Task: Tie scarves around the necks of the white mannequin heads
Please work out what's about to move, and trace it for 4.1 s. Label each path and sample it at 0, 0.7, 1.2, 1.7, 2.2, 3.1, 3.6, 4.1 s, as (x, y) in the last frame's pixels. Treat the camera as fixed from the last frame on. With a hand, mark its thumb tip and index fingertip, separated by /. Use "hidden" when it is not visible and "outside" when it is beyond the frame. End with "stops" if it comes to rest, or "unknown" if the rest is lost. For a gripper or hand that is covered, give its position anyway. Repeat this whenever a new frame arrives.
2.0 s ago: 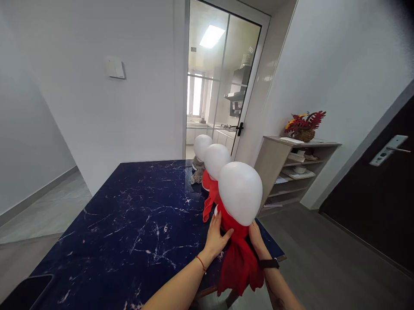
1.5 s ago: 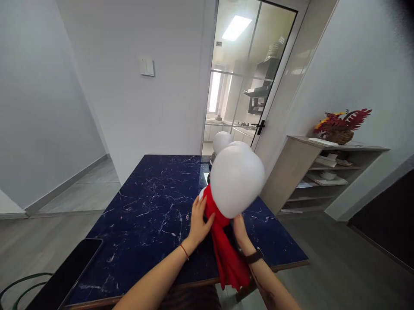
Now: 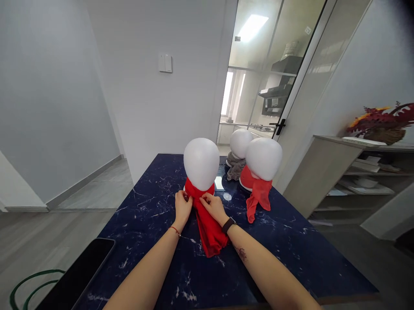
bright red scarf: (206, 220) (206, 218) (202, 209) (197, 202) (197, 199) stops
left hand: (190, 197)/(189, 197) (192, 202)/(192, 202) (190, 204)/(192, 198) (183, 203)/(185, 196) (182, 202)/(183, 193) (170, 201)/(170, 194) (186, 204)/(184, 194) (182, 193)/(182, 192)
right hand: (201, 198)/(201, 201) (203, 201)/(201, 200) (204, 202)/(203, 200) (208, 201)/(205, 198) (197, 206)/(199, 206) (209, 193)/(210, 203) (207, 194)/(210, 205) (205, 194)/(207, 201)

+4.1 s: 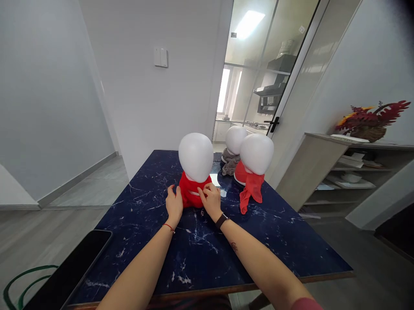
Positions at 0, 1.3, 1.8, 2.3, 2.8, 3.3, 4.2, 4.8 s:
left hand: (178, 187)/(177, 186) (183, 191)/(178, 189) (177, 193)/(182, 189) (183, 194)/(185, 187) (188, 196)/(190, 191) stops
right hand: (200, 188)/(202, 195) (209, 191)/(214, 185) (216, 188)/(212, 187) (202, 191)/(200, 184) (194, 201)/(195, 196) (199, 190)/(206, 201) (204, 190)/(205, 195) (203, 188)/(206, 180)

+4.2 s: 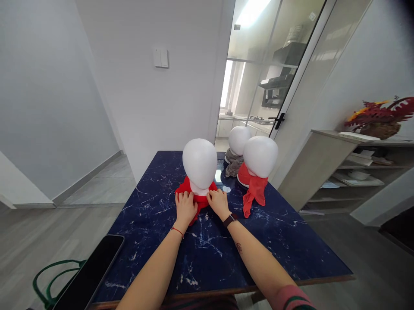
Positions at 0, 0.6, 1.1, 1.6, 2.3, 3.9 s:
white foam mannequin head: (200, 165) (200, 165) (199, 166) (218, 150) (252, 140) (164, 144)
bright red scarf: (197, 201) (196, 200) (191, 201) (200, 192) (197, 199) (194, 192)
left hand: (194, 202)/(194, 194) (191, 201)/(193, 192) (192, 200)/(197, 193) (195, 196)/(195, 190) (187, 196)/(189, 192) (200, 203)/(205, 199)
right hand: (208, 193)/(209, 198) (207, 192)/(210, 183) (193, 185)/(206, 179) (203, 169)/(211, 165) (220, 162)/(230, 152) (174, 169)/(178, 162)

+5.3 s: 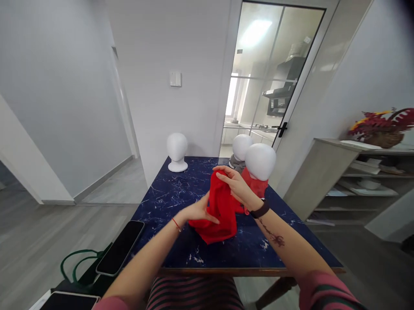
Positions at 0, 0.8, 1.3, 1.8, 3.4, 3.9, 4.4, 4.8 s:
bright red scarf: (219, 211) (199, 218) (196, 166) (191, 169) stops
white foam mannequin head: (260, 163) (260, 163) (260, 163) (260, 163) (261, 162) (260, 166) (238, 165) (205, 166)
coral red scarf: (256, 186) (256, 186) (256, 186) (254, 188) (251, 191) (250, 196) (235, 196) (208, 198)
left hand: (217, 222)/(220, 199) (191, 252)/(191, 233) unknown
right hand: (218, 174)/(214, 169) (200, 204)/(198, 203) (200, 174)/(204, 166) (253, 192)/(253, 191) unknown

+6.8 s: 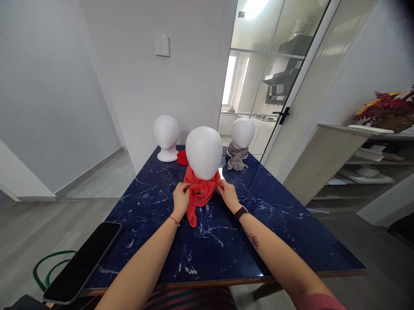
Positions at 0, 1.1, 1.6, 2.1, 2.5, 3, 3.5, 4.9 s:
left hand: (189, 189)/(193, 185) (189, 196)/(193, 194) (173, 187)/(177, 185) (191, 192)/(192, 179) (187, 191)/(191, 177) (191, 189)/(195, 188) (188, 191)/(191, 188) (193, 191)/(189, 182)
right hand: (218, 186)/(216, 186) (218, 193)/(214, 182) (239, 184)/(238, 174) (210, 196)/(206, 181) (210, 196)/(205, 187) (211, 197)/(205, 188) (211, 196)/(206, 189) (217, 188)/(216, 182)

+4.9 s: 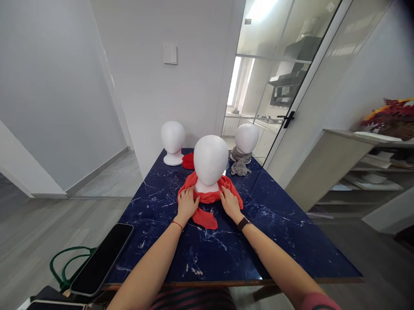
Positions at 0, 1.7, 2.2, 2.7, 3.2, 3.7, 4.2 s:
white foam mannequin head: (210, 163) (192, 151) (176, 155) (160, 159) stops
coral red scarf: (208, 198) (212, 189) (206, 183) (205, 185) (220, 197) (210, 161) (201, 192)
left hand: (199, 196)/(195, 187) (208, 207)/(211, 195) (180, 175)/(180, 171) (202, 195)/(203, 188) (184, 195)/(187, 187) (187, 187)/(184, 184) (192, 191)/(188, 177)
right hand: (222, 193)/(220, 187) (177, 171)/(187, 161) unknown

